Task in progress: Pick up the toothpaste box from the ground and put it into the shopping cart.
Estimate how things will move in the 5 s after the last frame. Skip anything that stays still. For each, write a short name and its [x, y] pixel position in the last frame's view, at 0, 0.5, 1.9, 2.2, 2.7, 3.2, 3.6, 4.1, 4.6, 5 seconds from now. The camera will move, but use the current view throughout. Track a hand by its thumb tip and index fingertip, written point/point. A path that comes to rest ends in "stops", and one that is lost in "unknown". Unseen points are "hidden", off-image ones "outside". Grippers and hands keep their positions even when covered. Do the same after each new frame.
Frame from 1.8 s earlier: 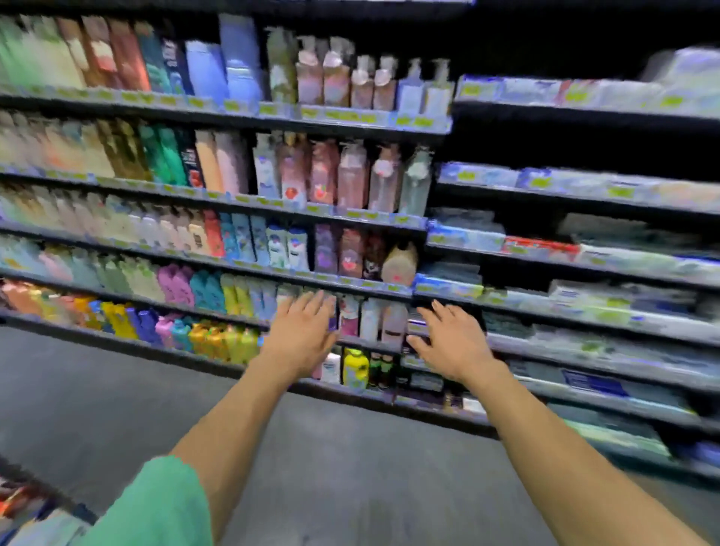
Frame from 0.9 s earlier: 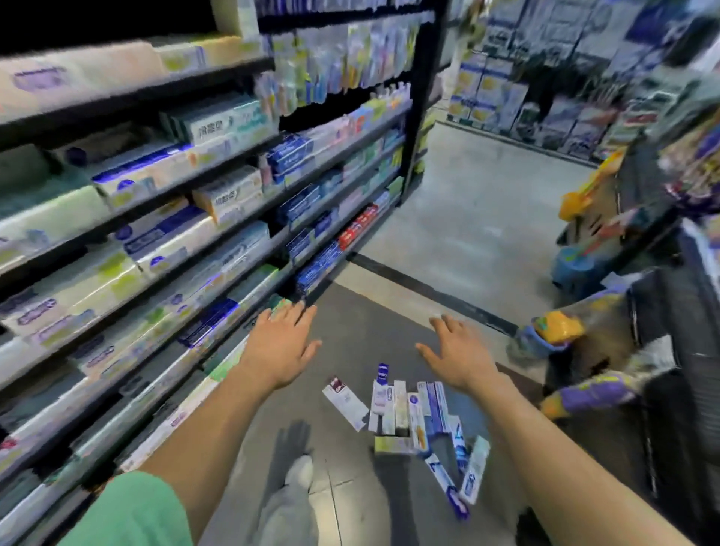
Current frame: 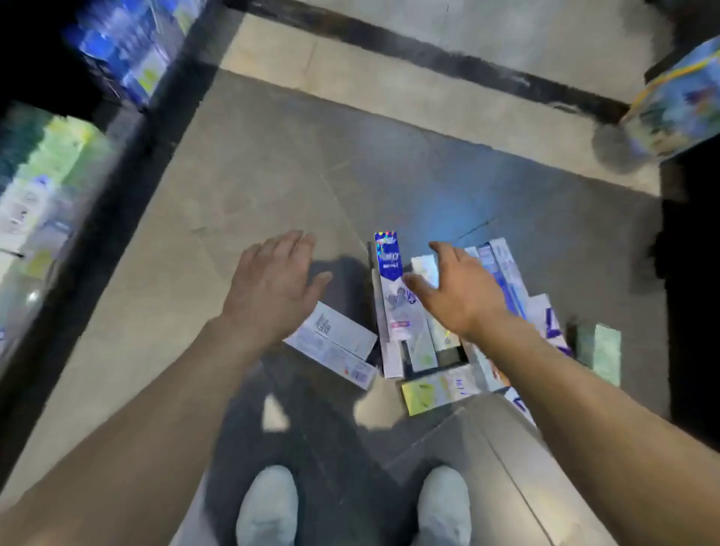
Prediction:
yellow and white toothpaste box: [328, 355] [328, 355] [328, 354] [338, 300] [331, 248] [430, 207] hidden hidden hidden hidden
blue and pink Crest 3D White toothpaste box: [393, 286] [393, 286] [425, 262] [425, 238] [412, 222] [552, 224] hidden hidden hidden hidden
left hand: [328, 275]/[306, 248] [317, 231]/[311, 196] [328, 364]/[343, 331] [351, 294]/[334, 280] [364, 240]/[333, 220] [509, 198]/[415, 165] unknown
right hand: [407, 274]/[432, 247] [390, 241]/[414, 211] [411, 295]/[430, 270] [401, 270]/[429, 248] [386, 236]/[411, 224] [528, 236]/[546, 214] unknown

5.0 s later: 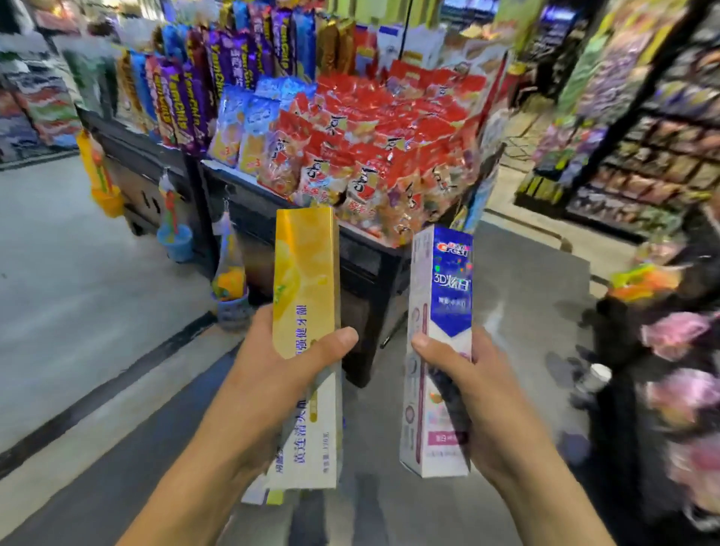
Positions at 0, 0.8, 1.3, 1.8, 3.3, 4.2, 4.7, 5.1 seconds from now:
yellow and white toothpaste box: [306, 347] outside outside outside outside outside outside outside
blue and pink Crest 3D White toothpaste box: [441, 351] outside outside outside outside outside stops
left hand: [361, 334]/[319, 303] outside outside outside outside outside outside outside
right hand: [415, 348]/[419, 324] outside outside outside outside outside outside outside

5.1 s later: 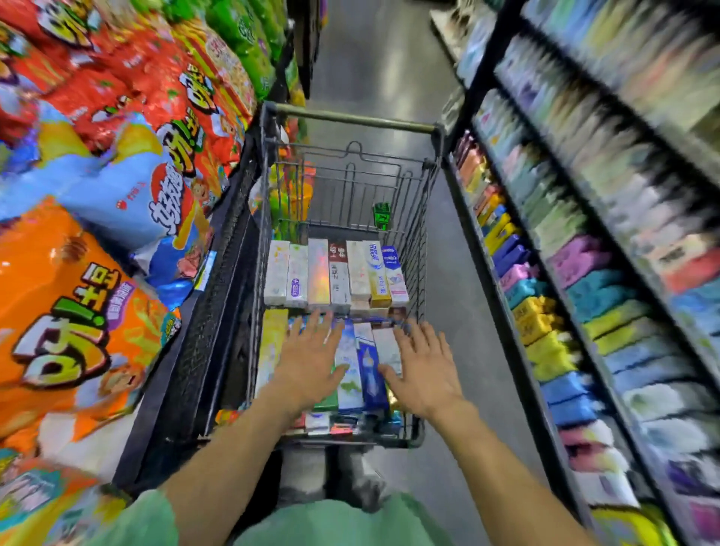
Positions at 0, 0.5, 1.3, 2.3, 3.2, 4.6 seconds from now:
left hand: [347, 361]/[336, 318] outside/[567, 473] unknown
right hand: [382, 360]/[398, 322] outside unknown

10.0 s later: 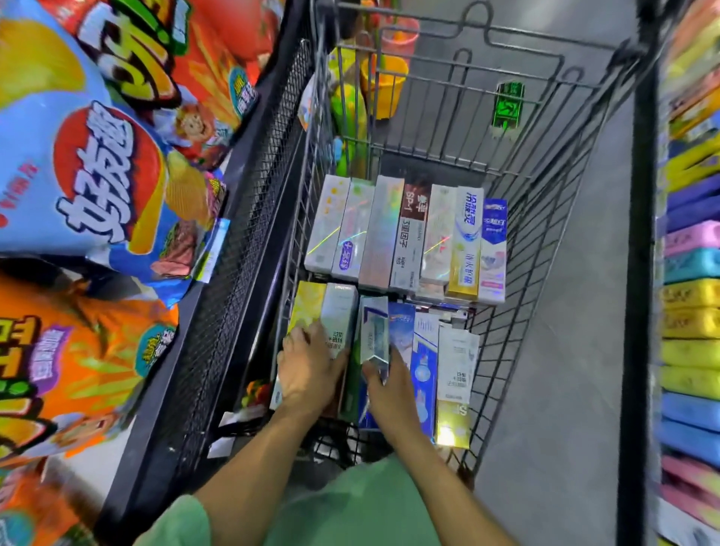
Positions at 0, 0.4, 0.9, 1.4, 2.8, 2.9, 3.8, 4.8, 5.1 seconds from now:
blue and silver Crest toothpaste box: [374, 358] [361, 356] [363, 345] stops
left hand: [345, 348]/[316, 332] [328, 356]/[327, 323] [356, 388]/[359, 338] outside unknown
right hand: [363, 361]/[380, 338] [356, 358]/[371, 343] [400, 409]/[435, 377] outside outside outside outside outside outside

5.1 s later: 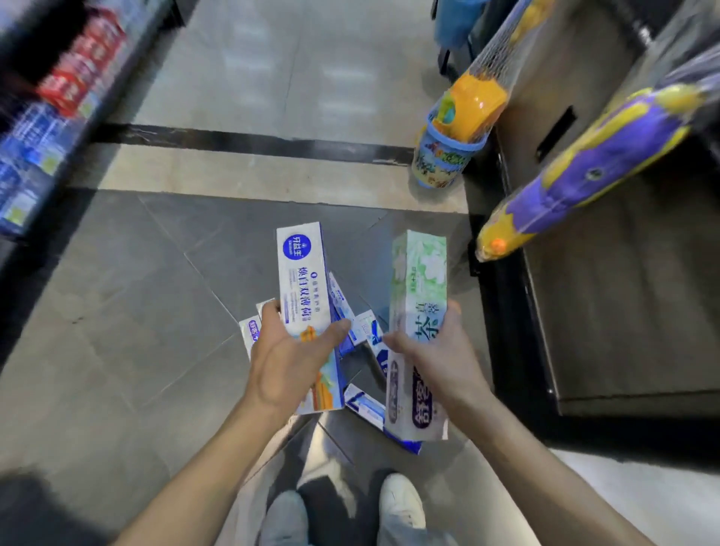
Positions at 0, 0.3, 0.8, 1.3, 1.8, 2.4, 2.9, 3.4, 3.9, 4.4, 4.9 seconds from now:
right hand: [385, 335]/[420, 307] [663, 4]/[678, 13] unknown

